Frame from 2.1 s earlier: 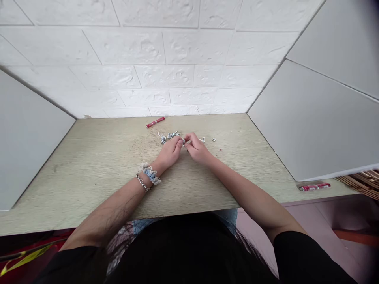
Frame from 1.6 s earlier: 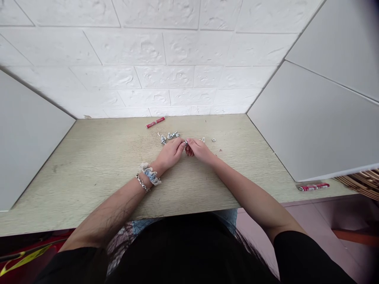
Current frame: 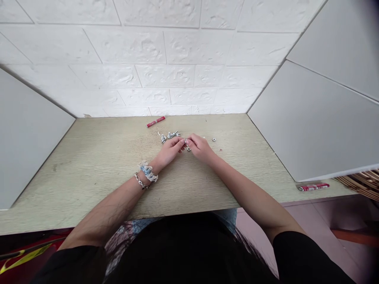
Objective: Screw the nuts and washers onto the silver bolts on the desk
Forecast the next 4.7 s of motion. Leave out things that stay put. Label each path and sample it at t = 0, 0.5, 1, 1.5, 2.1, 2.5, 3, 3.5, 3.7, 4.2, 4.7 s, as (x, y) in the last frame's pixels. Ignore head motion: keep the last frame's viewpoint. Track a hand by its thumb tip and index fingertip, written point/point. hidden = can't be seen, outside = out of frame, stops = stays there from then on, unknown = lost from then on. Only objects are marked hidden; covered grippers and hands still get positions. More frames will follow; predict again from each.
right hand: (186, 141)/(188, 146) (187, 138)/(190, 147) (186, 143)/(186, 144) (185, 141)/(184, 138) (185, 144)/(186, 145) (185, 140)/(188, 151) (187, 146)/(187, 144) (185, 139)/(188, 149) (186, 141)/(187, 145) (187, 138)/(190, 148) (185, 141)/(184, 139)

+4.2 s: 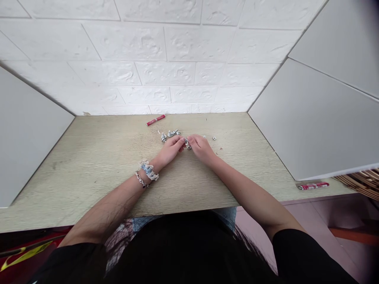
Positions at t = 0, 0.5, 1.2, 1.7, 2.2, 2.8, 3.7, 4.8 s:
right hand: (187, 136)/(190, 146) (186, 140)/(185, 138) (187, 143)/(186, 140) (186, 137)/(188, 147) (187, 139)/(188, 141) (187, 137)/(189, 142) (187, 136)/(190, 147) (187, 136)/(190, 142)

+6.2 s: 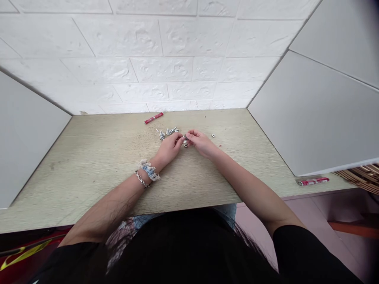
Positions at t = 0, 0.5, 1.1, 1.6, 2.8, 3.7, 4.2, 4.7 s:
right hand: (183, 134)/(187, 136) (185, 130)/(186, 138) (186, 128)/(192, 144) (185, 135)/(186, 138) (186, 136)/(187, 138) (187, 133)/(188, 142) stops

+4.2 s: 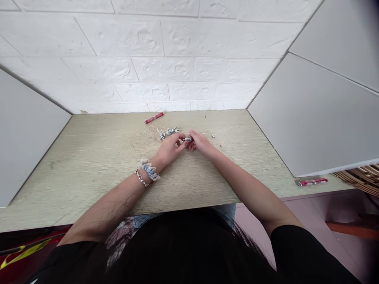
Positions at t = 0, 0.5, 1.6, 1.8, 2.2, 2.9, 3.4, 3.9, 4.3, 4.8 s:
right hand: (187, 129)/(188, 140) (185, 131)/(189, 142) (187, 128)/(191, 144) (185, 137)/(188, 136) (188, 129)/(191, 143) (187, 129)/(193, 143) (186, 139)/(186, 136) (188, 127)/(193, 143) (187, 132)/(191, 142) (185, 135)/(185, 138)

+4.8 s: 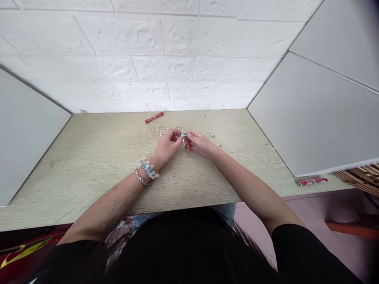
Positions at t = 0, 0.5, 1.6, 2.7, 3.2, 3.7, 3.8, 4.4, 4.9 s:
left hand: (182, 137)/(181, 136) (182, 137)/(183, 136) (184, 138)/(186, 136) (185, 139)/(186, 136) (182, 136)/(184, 134) (182, 137)/(184, 136) (183, 138)/(185, 137) (180, 141)/(182, 142) (169, 138)/(167, 135)
right hand: (185, 134)/(185, 138) (184, 141)/(187, 136) (185, 129)/(188, 140) (185, 128)/(190, 140) (183, 135)/(185, 135) (181, 145)/(181, 142) (181, 146)/(180, 143) (187, 136)/(187, 135) (189, 140)/(188, 140)

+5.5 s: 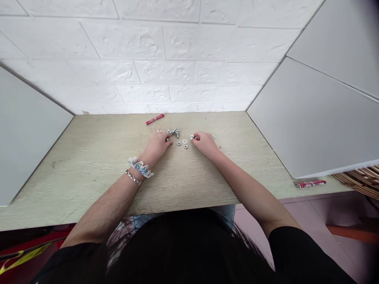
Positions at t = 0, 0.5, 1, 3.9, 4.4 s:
slim silver bolt: (168, 139) (178, 137) stops
left hand: (171, 142)/(171, 141) (181, 137)/(179, 137) (177, 136)/(178, 137) (185, 139)/(181, 139) (184, 139)/(181, 139)

